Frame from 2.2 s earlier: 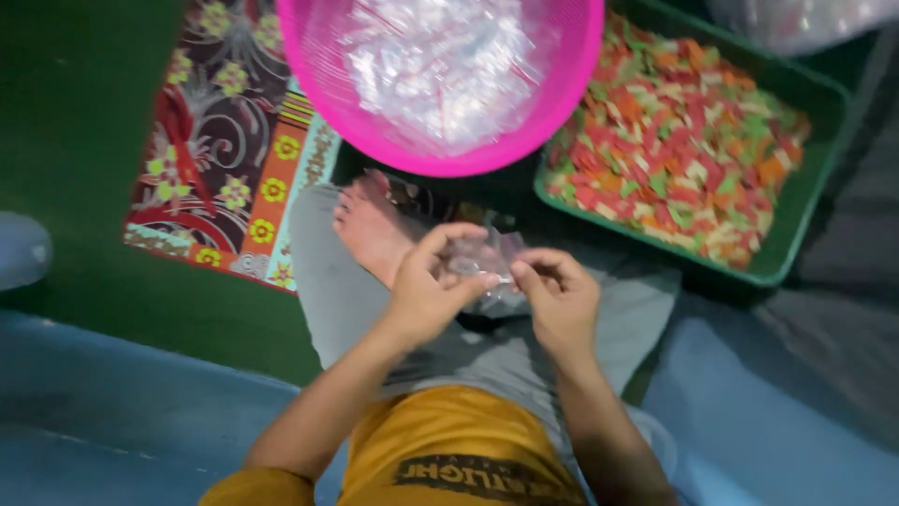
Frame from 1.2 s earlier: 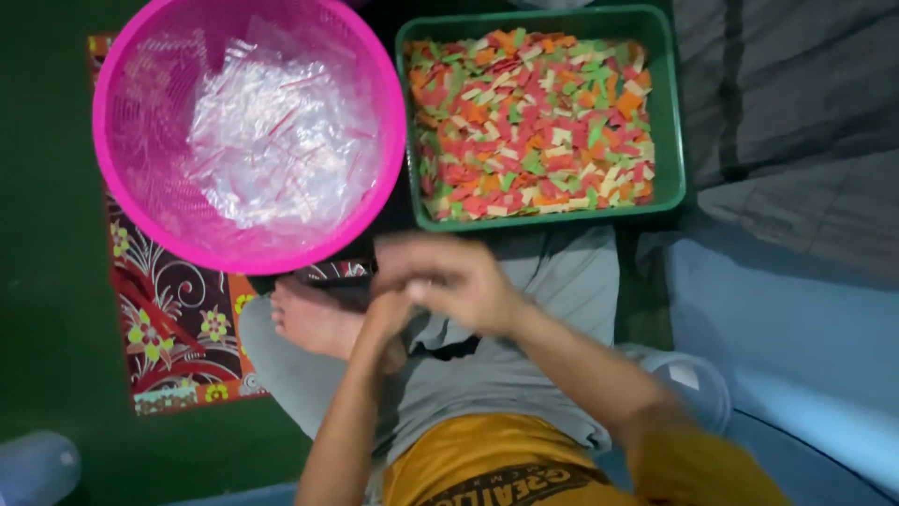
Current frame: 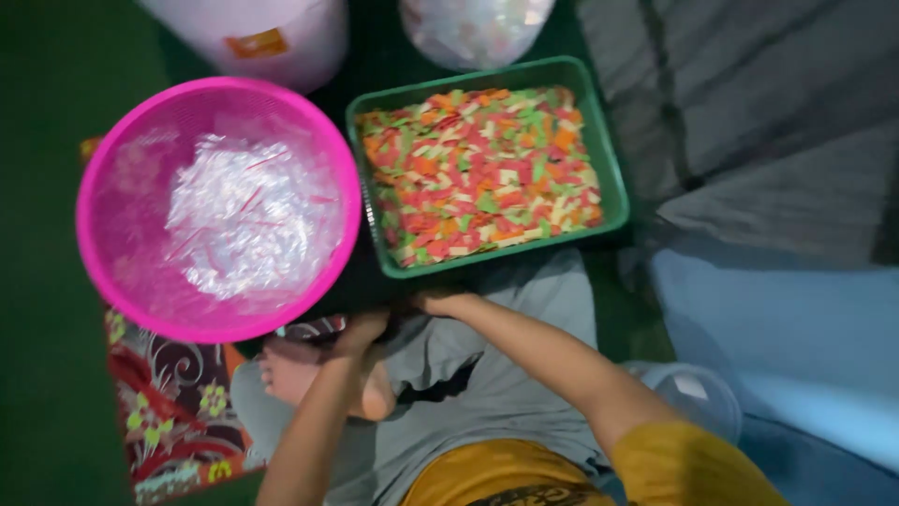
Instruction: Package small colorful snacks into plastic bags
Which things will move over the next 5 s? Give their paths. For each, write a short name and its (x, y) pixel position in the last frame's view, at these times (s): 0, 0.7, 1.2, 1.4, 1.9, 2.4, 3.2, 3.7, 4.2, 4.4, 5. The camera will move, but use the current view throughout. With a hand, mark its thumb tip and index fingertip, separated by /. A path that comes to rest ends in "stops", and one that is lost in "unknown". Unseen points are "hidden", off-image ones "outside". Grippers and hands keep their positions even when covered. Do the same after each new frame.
small clear zip bag: hidden hidden hidden hidden hidden hidden (378, 275) (409, 218) stops
left hand: (390, 309)/(381, 306) (391, 298)/(389, 303) (390, 303)/(391, 307) (394, 305)/(393, 305) (392, 303)/(391, 308) (380, 299)/(372, 306) (382, 288)/(377, 284) (411, 226)/(397, 199) (402, 227)/(399, 228) (398, 231)/(395, 233) (396, 232)/(385, 180)
right hand: (418, 288)/(413, 287) (413, 284)/(417, 276) (348, 304)/(371, 304) (348, 299)/(369, 298) (374, 285)/(389, 281) (397, 321)/(393, 316) (464, 215)/(465, 205) (417, 215)/(417, 197) (456, 230)/(455, 221) (454, 226)/(456, 219) (441, 204)/(444, 195)

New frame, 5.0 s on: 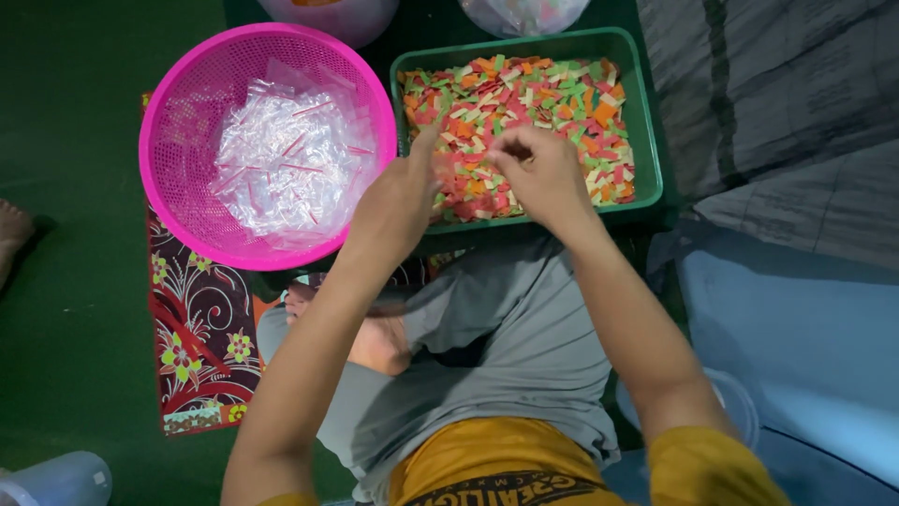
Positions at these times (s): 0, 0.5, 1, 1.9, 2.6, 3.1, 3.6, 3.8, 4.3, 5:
small clear zip bag: (452, 171) (453, 176) (458, 201) (629, 130) hidden hidden hidden hidden hidden hidden
small clear zip bag: hidden hidden hidden hidden hidden (420, 315) (428, 314) (425, 319) (441, 337) (454, 343)
left hand: (437, 182)/(433, 128) (450, 190)/(441, 121) (453, 204)/(452, 196) (301, 209)/(298, 195) (297, 189)/(293, 176) (414, 325)/(400, 291) (407, 316)/(405, 309) (420, 321)/(422, 325) (445, 338)/(436, 332) (441, 354)/(435, 342)
right hand: (485, 159)/(488, 150) (455, 195)/(464, 165) (463, 198)/(465, 188) (635, 154)/(652, 144) (435, 216)/(441, 167) (432, 305)/(433, 302) (445, 302)/(456, 299) (430, 319)/(433, 317) (438, 324)/(438, 321) (460, 322)/(467, 322)

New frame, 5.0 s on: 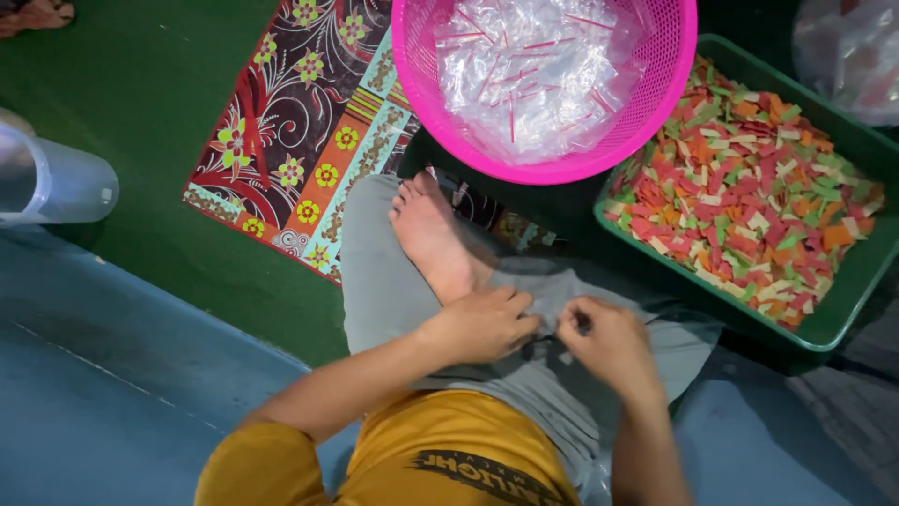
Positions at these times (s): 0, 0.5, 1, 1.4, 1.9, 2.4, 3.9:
small clear zip bag: (546, 335) (581, 309) (650, 226) (678, 216) (714, 206) (705, 205) (635, 281)
left hand: (529, 336)/(532, 322) (569, 296)/(579, 297) (643, 221)/(642, 216) (659, 204)/(666, 204) (696, 218)/(732, 183) (684, 198)/(719, 164) (630, 274)/(629, 273)
right hand: (564, 320)/(569, 324) (665, 230)/(689, 215) (680, 233)/(703, 204) (720, 208)/(743, 192) (750, 183)/(768, 191) (739, 190)/(760, 195) (650, 276)/(653, 272)

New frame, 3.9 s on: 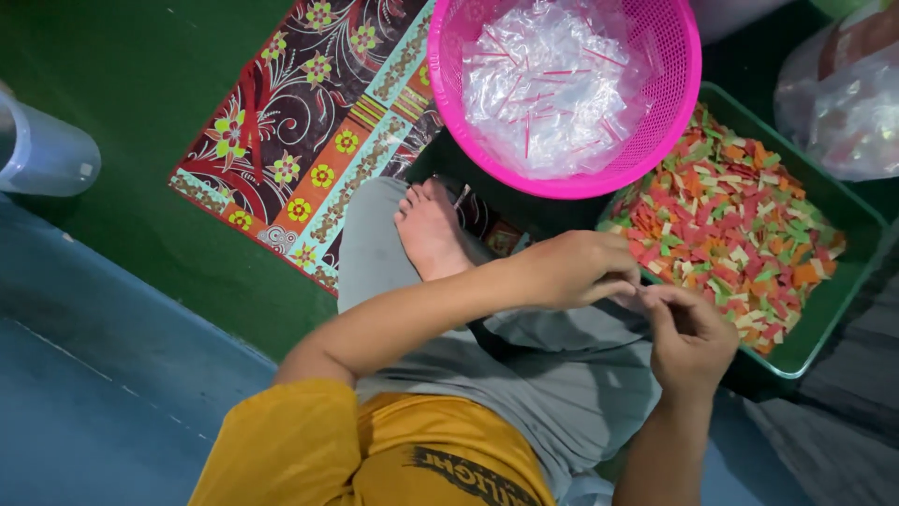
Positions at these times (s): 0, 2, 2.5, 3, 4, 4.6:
small clear zip bag: (635, 297) (774, 364) hidden hidden hidden hidden
right hand: (649, 293)/(652, 290) (812, 374)/(823, 371) unknown

